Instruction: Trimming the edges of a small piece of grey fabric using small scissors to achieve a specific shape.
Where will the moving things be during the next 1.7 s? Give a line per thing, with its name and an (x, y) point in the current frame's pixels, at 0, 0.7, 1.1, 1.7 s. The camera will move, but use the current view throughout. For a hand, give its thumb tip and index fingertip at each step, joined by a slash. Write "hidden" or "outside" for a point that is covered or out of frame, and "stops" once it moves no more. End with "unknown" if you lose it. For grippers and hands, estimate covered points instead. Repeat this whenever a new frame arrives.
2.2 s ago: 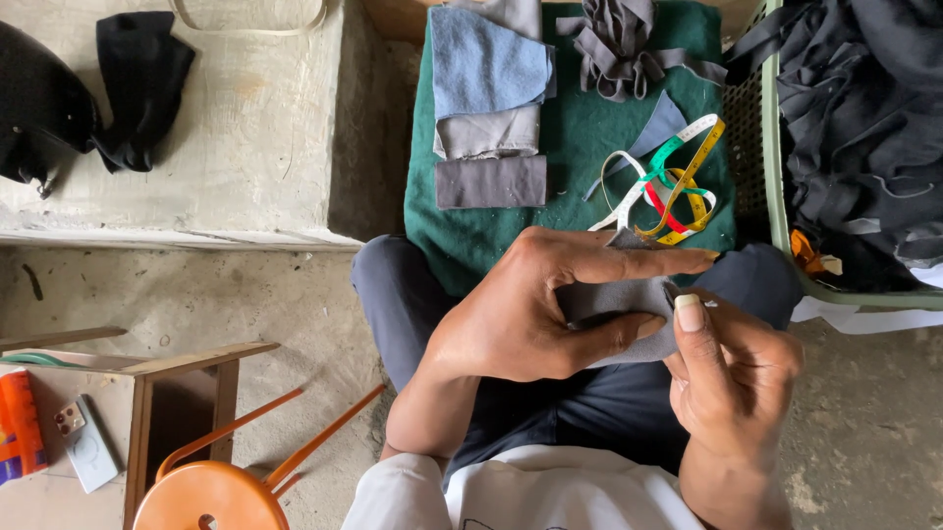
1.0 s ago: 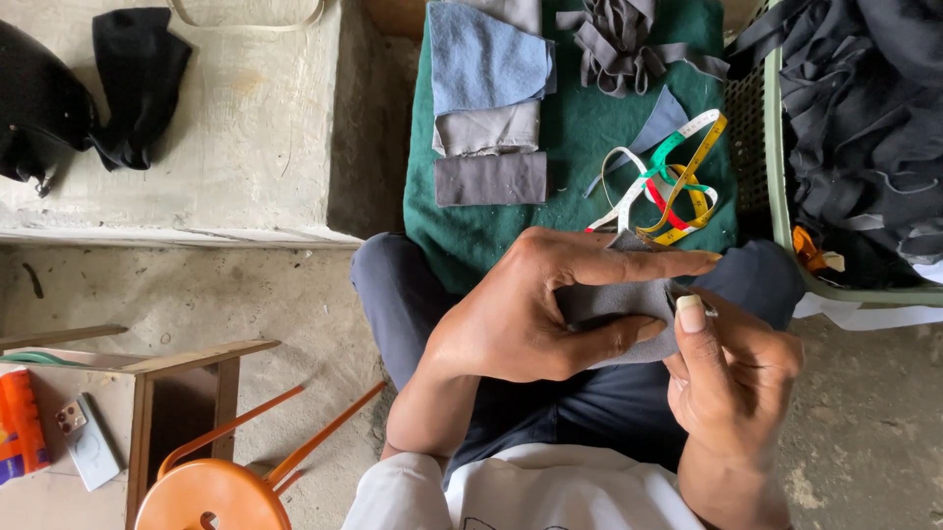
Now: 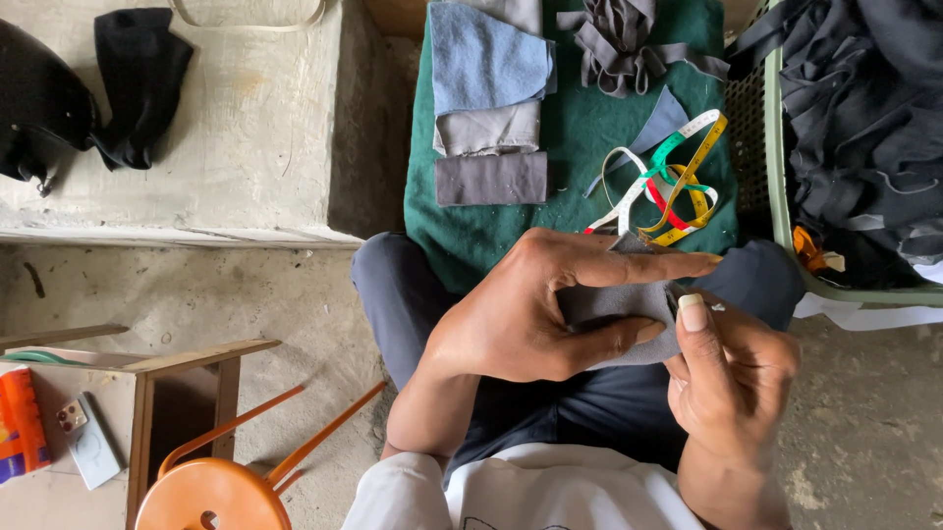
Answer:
small grey fabric piece: (625, 302) (625, 298) (621, 294) (608, 281)
small metal scissors: (676, 297) (673, 291) (677, 301) (708, 302)
left hand: (657, 328)/(704, 264) (648, 323)/(704, 261) (658, 322)/(698, 256) (642, 309)/(684, 213)
right hand: (688, 307)/(707, 379) (685, 299)/(694, 373) (688, 307)/(670, 345) (668, 298)/(671, 282)

